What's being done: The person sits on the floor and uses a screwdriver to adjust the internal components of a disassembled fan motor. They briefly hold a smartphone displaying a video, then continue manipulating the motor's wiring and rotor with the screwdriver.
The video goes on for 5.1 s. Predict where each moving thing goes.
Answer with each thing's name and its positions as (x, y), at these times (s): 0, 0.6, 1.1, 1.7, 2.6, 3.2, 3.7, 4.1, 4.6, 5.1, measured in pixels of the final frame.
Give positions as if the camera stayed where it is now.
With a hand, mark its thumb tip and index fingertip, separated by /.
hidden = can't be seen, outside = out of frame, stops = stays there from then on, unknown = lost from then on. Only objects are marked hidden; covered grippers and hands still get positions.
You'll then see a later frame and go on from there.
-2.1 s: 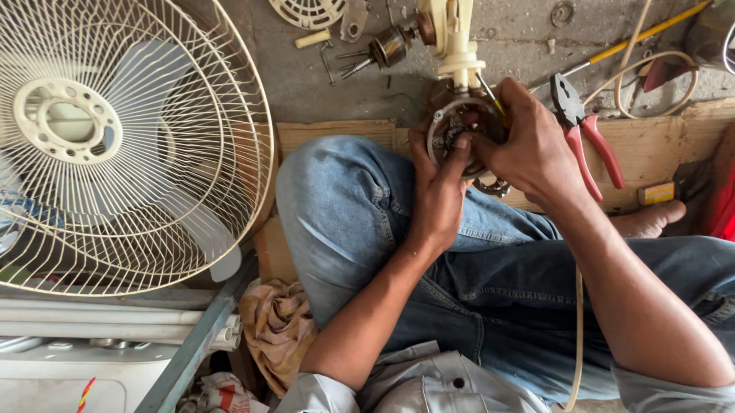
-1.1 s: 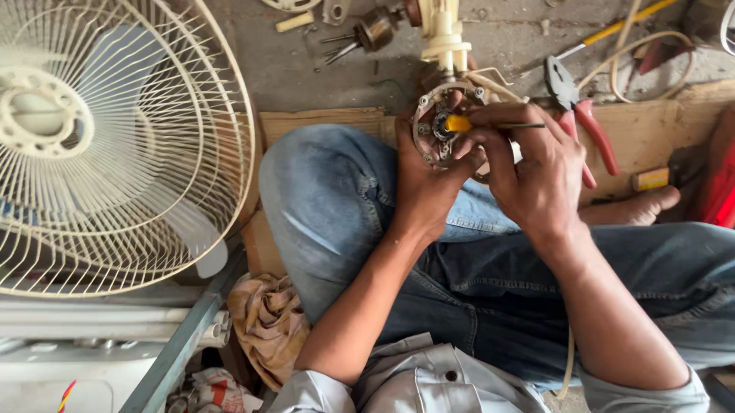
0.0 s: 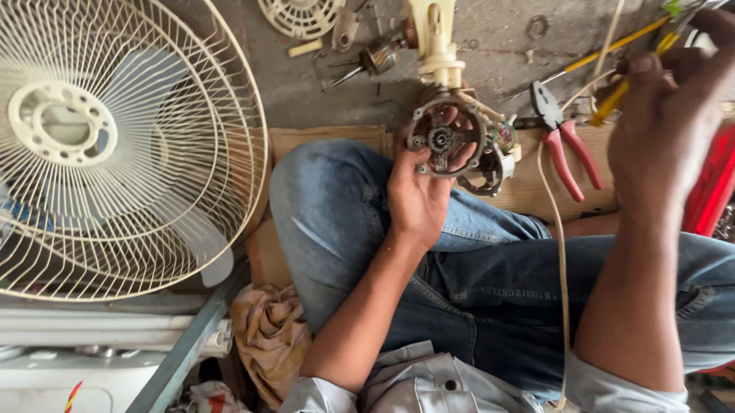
round metal motor end cover: (446, 137) (441, 137) (444, 137) (444, 140) (455, 143) (453, 137) (454, 139) (460, 141) (464, 135) (463, 135)
small yellow-handled screwdriver: (637, 75) (493, 154) (484, 160) (553, 132) (630, 105) (487, 147) (431, 186) (483, 162) (498, 171) (514, 180)
left hand: (425, 149)/(427, 105) (420, 149)/(427, 105) (424, 151)/(426, 109) (426, 147)/(438, 114) (433, 138)/(444, 108) (416, 131)/(441, 108) (416, 134)/(440, 106) (422, 131)/(441, 100) (434, 135)/(445, 100) (481, 164)/(445, 97)
right hand: (642, 71)/(675, 34) (478, 159)/(493, 139) (472, 164)/(481, 157) (535, 142)/(556, 132) (615, 113)/(643, 98) (468, 144)/(493, 134) (427, 214)/(418, 178) (484, 165)/(498, 155) (503, 172)/(513, 173) (503, 177)/(507, 152)

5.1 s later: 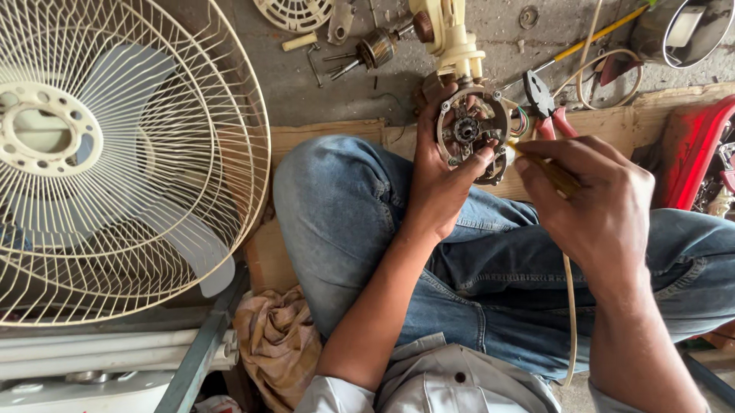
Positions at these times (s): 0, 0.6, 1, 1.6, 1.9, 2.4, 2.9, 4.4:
round metal motor end cover: (472, 126) (470, 125) (465, 121) (456, 123) (466, 127) (467, 120) stops
small yellow-handled screwdriver: (537, 163) (516, 156) (499, 150) (487, 149) (515, 171) (494, 163) (492, 162) (486, 153)
left hand: (490, 153)/(453, 89) (487, 144)/(456, 90) (478, 143)/(448, 89) (472, 139)/(439, 94) (482, 136)/(450, 92) (489, 129)/(455, 86) (488, 129)/(453, 85) (487, 136)/(454, 87)
right hand: (527, 160)/(531, 137) (508, 156)/(511, 134) (482, 149)/(485, 135) (470, 156)/(473, 142) (503, 174)/(513, 151) (486, 162)/(490, 145) (480, 159)/(483, 146) (484, 161)/(477, 140)

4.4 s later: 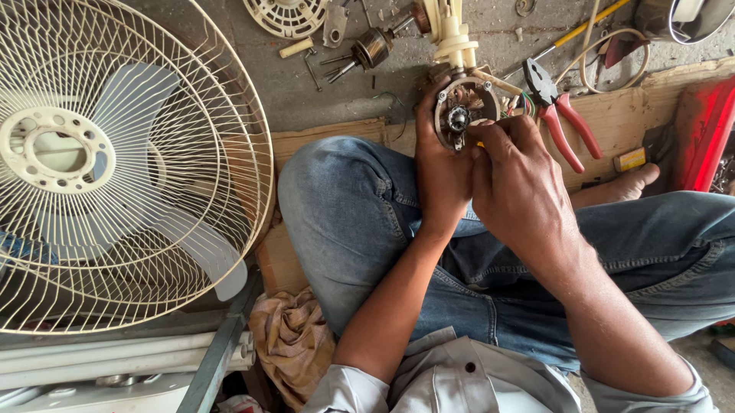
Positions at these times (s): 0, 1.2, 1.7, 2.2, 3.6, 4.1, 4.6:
small yellow-handled screwdriver: (480, 143) (505, 140) (496, 146) (494, 145) (499, 152) (499, 150) (489, 150)
left hand: (485, 126)/(448, 79) (493, 146)/(447, 79) (448, 127)/(441, 81) (423, 102)/(444, 87) (475, 129)/(438, 78) (471, 130)/(443, 80) (464, 126)/(439, 79)
right hand: (478, 151)/(471, 131) (501, 152)/(488, 127) (494, 149)/(482, 132) (487, 152)/(479, 135) (493, 151)/(491, 133) (490, 149)/(490, 132) (477, 139)/(482, 129)

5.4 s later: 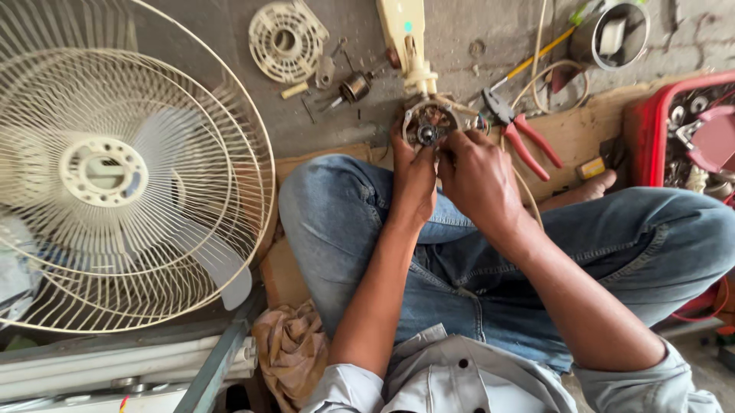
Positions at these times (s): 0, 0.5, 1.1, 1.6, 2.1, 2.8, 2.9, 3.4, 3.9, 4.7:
round metal motor end cover: (430, 125) (425, 140) (400, 124) (406, 133) (459, 113) (450, 109) (446, 109) (452, 112) (458, 107) (452, 103)
small yellow-handled screwdriver: (459, 166) (465, 174) (486, 169) (488, 169) (485, 150) (608, 103) (612, 88) (554, 123) (481, 144) (474, 105)
left hand: (436, 146)/(412, 109) (428, 148)/(414, 123) (407, 126)/(383, 115) (393, 119)/(403, 110) (423, 115)/(438, 98) (419, 107)/(433, 95) (419, 107)/(433, 97) (418, 107)/(438, 94) (430, 106)/(446, 96) (444, 118)/(443, 95)
right hand: (443, 155)/(445, 149) (464, 184)/(461, 160) (486, 189)/(498, 158) (490, 192)/(496, 172) (488, 181)/(487, 166) (593, 122)/(604, 121) (603, 113)/(618, 110) (548, 121)/(557, 112) (481, 155)/(485, 151) (468, 111)/(477, 94)

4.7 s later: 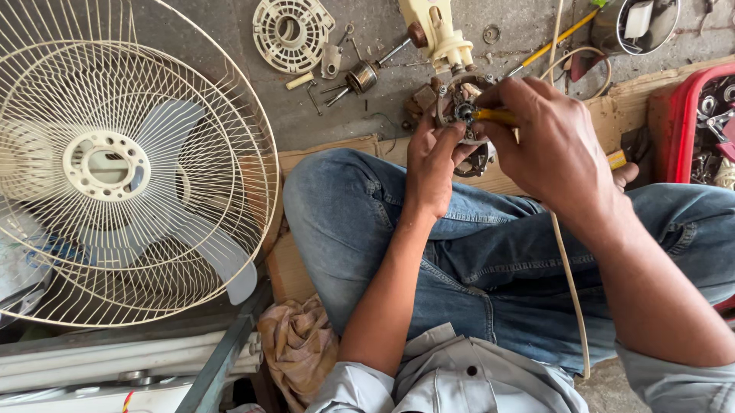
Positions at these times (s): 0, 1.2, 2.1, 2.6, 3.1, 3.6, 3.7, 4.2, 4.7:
round metal motor end cover: (467, 109) (459, 112) (445, 118) (442, 119) (437, 122) (428, 126) (429, 125) (410, 111) (387, 118)
small yellow-handled screwdriver: (491, 116) (539, 85) (569, 68) stops
red-handled pliers: (542, 130) (542, 130) (525, 99) (592, 82) (480, 99) (606, 89) (571, 102) (640, 122) (640, 122)
left hand: (459, 125)/(458, 100) (422, 114)/(443, 96) (419, 121)/(428, 100) (418, 126)/(421, 104) (416, 126)/(423, 100) (397, 130)/(415, 106) (393, 124)/(419, 104) (405, 98)/(415, 86) (392, 109)/(388, 93)
right hand: (485, 122)/(494, 104) (535, 66)/(564, 44) (511, 118)/(525, 99) (612, 83)/(604, 72) (487, 108)/(507, 77) (611, 82)/(616, 76) (574, 125)/(563, 105) (547, 137)/(541, 90) (539, 168)/(539, 132)

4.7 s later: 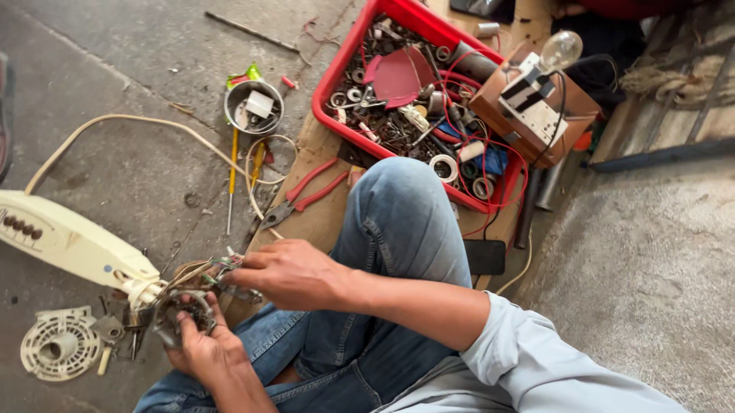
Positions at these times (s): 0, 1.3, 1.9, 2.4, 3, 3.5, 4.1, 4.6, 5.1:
round metal motor end cover: (184, 319) (165, 312) (168, 304) (175, 301) (175, 309) (214, 269) (187, 291) (185, 292) (171, 293)
long green-handled screwdriver: hidden hidden hidden hidden hidden hidden (216, 219) (132, 192) (154, 190)
left hand: (179, 312)/(166, 306) (123, 340)/(139, 300) (124, 337)/(140, 290) (129, 337)/(154, 286) (132, 339)/(154, 295) (179, 297)/(193, 265) (155, 316)/(168, 284) (154, 316)/(164, 283) (136, 316)/(150, 276)
right hand: (262, 286)/(227, 279) (492, 110)/(483, 112) outside outside outside unknown

